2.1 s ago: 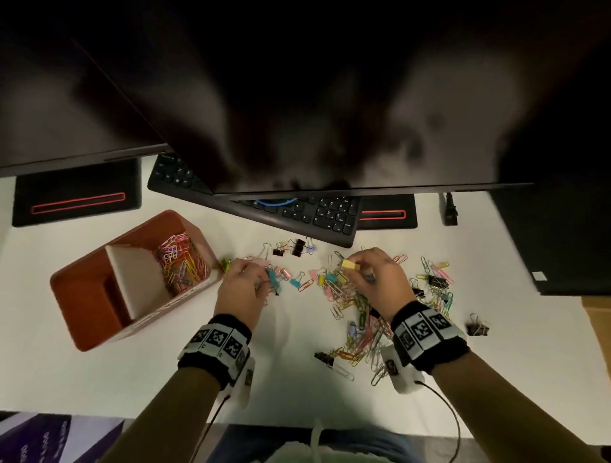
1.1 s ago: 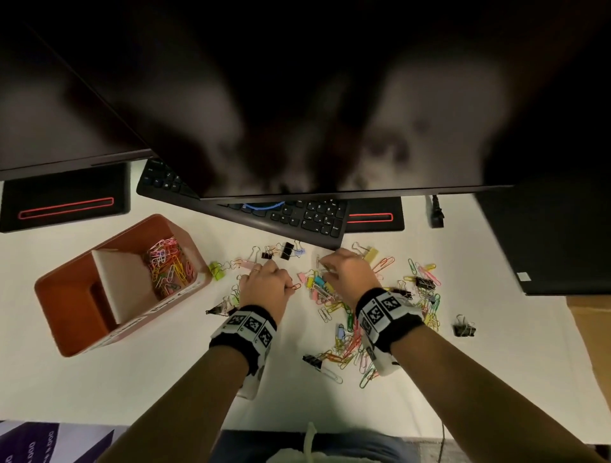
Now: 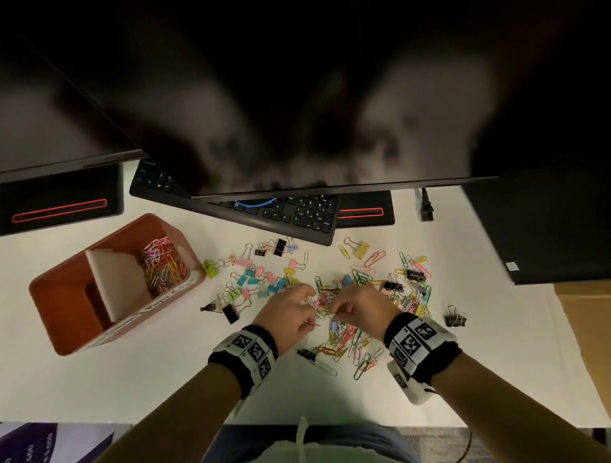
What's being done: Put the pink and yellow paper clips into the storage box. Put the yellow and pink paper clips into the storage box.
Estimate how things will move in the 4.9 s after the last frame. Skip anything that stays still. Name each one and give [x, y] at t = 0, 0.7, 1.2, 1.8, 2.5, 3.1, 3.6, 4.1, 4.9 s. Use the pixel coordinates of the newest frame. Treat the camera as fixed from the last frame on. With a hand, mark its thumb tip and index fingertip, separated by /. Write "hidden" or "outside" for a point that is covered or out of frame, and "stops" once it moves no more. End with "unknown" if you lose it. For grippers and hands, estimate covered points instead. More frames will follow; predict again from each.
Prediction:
pink and yellow paper clips: [313, 323] [310, 294] [311, 294] [153, 258] hidden hidden hidden hidden hidden
few colored paper clips: [333, 314] [327, 294] [326, 293] [189, 258] hidden hidden hidden hidden hidden
left hand: [311, 324]/[307, 325] [306, 295]/[307, 290] [303, 291]/[308, 285] [161, 275]/[153, 271] [226, 279]/[235, 274] [272, 290]/[273, 274] [266, 290]/[267, 277] [278, 274]/[276, 272] [291, 287]/[295, 280]
right hand: [335, 316]/[331, 315] [335, 299]/[330, 295] [335, 294]/[329, 296] [194, 265]/[191, 260] [309, 266]/[300, 260] [310, 291]/[306, 290] [316, 300]/[312, 297] [320, 277]/[314, 274] [330, 305]/[329, 304]

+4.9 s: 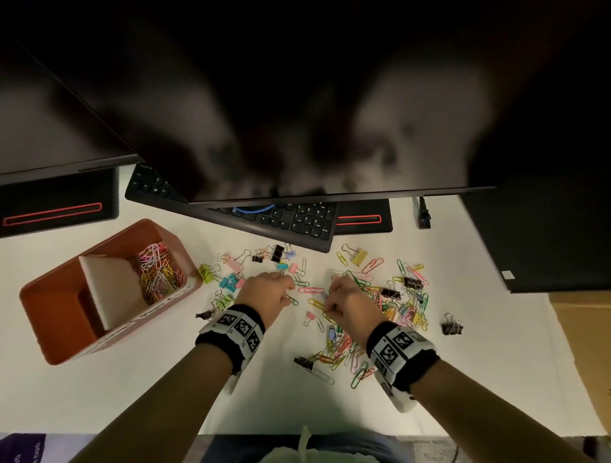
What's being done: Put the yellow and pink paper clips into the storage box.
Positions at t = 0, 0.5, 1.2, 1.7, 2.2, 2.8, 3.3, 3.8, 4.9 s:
yellow and pink paper clips: [318, 305] [316, 299] [322, 293] [319, 265] [140, 269] hidden hidden hidden hidden
left hand: [289, 294]/[293, 287] [294, 297]/[300, 288] [304, 288]/[298, 281] [267, 281]/[265, 282] [138, 274]/[129, 269] [249, 292]/[246, 289] [304, 282]/[279, 283] [287, 281]/[286, 282] [304, 303]/[303, 300]
right hand: [327, 313]/[327, 311] [328, 301]/[321, 292] [336, 293]/[332, 296] [332, 272]/[327, 269] [144, 271]/[148, 260] [313, 291]/[307, 278] [321, 276]/[301, 258] [327, 275]/[310, 267] [358, 325]/[349, 327]

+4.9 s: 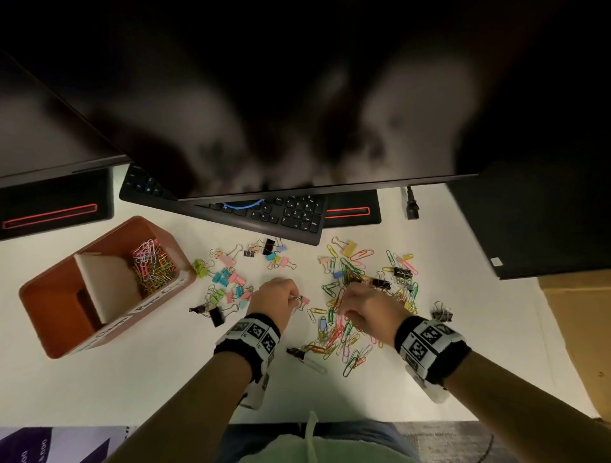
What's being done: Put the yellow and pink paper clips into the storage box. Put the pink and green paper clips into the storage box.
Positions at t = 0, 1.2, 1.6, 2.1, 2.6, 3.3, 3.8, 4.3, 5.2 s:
small blue binder clip: [323, 325] [300, 293] [302, 286] stops
small pink binder clip: [304, 301] [302, 277] stops
pink and green paper clips: hidden [307, 305] [305, 301] [302, 295] [127, 261] hidden hidden hidden hidden
small bunch of paper clips: hidden hidden hidden hidden hidden hidden [330, 302] [326, 295] [214, 264]
left hand: [295, 296]/[295, 292] [293, 289]/[289, 283] [289, 284]/[287, 279] [276, 275]/[276, 270] [130, 261]/[125, 256] [267, 311]/[293, 287] [299, 305]/[306, 281] [293, 293]/[292, 289] [155, 252]/[151, 251]
right hand: [348, 315]/[340, 317] [316, 305]/[309, 297] [316, 299]/[313, 296] [313, 291]/[310, 291] [136, 267]/[131, 260] [328, 311]/[323, 284] [332, 309]/[327, 287] [330, 294]/[326, 288] [211, 269]/[204, 269]

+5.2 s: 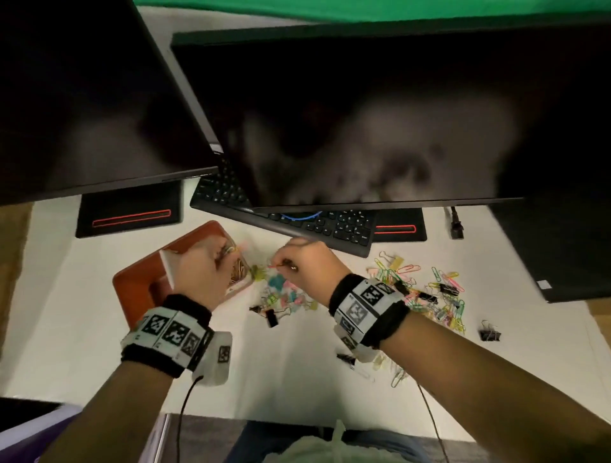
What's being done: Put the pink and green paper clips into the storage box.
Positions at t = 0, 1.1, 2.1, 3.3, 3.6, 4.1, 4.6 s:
black binder clip: [401, 287] [408, 287] [424, 283] stops
green paper clips: hidden hidden hidden [371, 294] [370, 295] [366, 290] [215, 244]
green and pink paper clips: hidden hidden [379, 294] [395, 286] [380, 276] [380, 285] [267, 249]
left hand: [235, 250]/[230, 250] [329, 310]/[341, 292] [336, 302]/[335, 299] [368, 291]/[367, 285] [366, 291]/[365, 288] [363, 289]/[363, 287] [217, 250]/[213, 246]
right hand: [282, 268]/[276, 268] [407, 297]/[402, 278] [389, 305]/[374, 280] [394, 287]/[385, 268] [381, 279]/[374, 266] [382, 282]/[382, 282] [264, 254]/[262, 249]

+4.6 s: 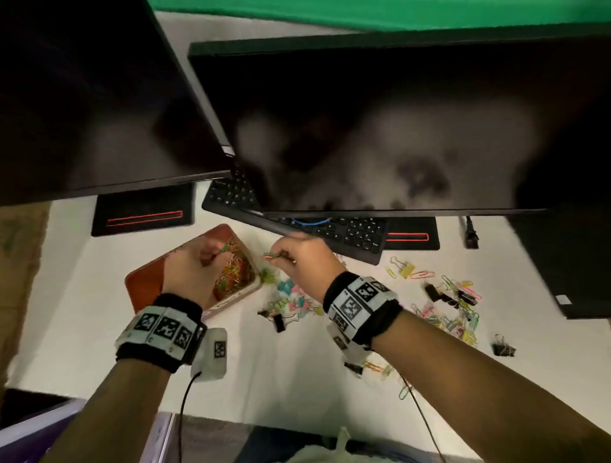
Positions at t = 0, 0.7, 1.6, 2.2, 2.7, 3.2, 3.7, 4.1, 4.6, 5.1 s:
green and yellow paper clips: hidden hidden hidden hidden hidden hidden [370, 336] [374, 338] [372, 321] [379, 324]
left hand: [227, 254]/[223, 250] [298, 305]/[305, 301] [339, 316]/[336, 311] [343, 316]/[345, 316] [360, 313]/[357, 315] [358, 316]/[357, 319] [376, 341]/[367, 331] [375, 332]/[371, 331] [372, 317]/[373, 311] [371, 316]/[372, 321]
right hand: [273, 260]/[272, 255] [379, 303]/[378, 289] [375, 282]/[372, 279] [392, 301]/[384, 299] [390, 305]/[378, 301] [373, 303]/[359, 294] [394, 306]/[388, 305] [423, 349]/[411, 320] [410, 319]/[403, 317] [413, 325]/[402, 312]

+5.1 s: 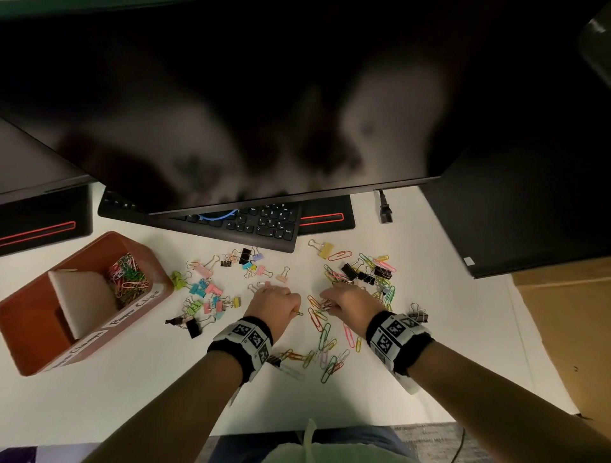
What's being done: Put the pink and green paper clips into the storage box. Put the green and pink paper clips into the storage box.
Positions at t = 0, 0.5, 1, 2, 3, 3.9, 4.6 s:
green and yellow paper clips: [299, 312] [313, 305] [310, 308] [92, 275] hidden hidden hidden
mixed color paper clips: [326, 305] [326, 302] [323, 308] [95, 268] hidden hidden hidden
orange and yellow paper clips: [294, 356] [294, 356] [294, 356] [294, 356] [294, 356] [297, 351] [305, 327]
bunch of green and pink paper clips: hidden hidden hidden hidden [329, 354] [323, 335] [323, 318]
left hand: [290, 306]/[292, 310] [315, 306]/[316, 293] [294, 303]/[299, 298] [95, 280]/[96, 269] [288, 368]/[271, 340] [291, 358]/[292, 343] [302, 332]/[305, 321]
right hand: [332, 308]/[323, 296] [331, 302]/[328, 298] [327, 305]/[322, 303] [98, 271]/[95, 263] [351, 361]/[345, 341] [317, 351]/[316, 313] [320, 329]/[317, 299]

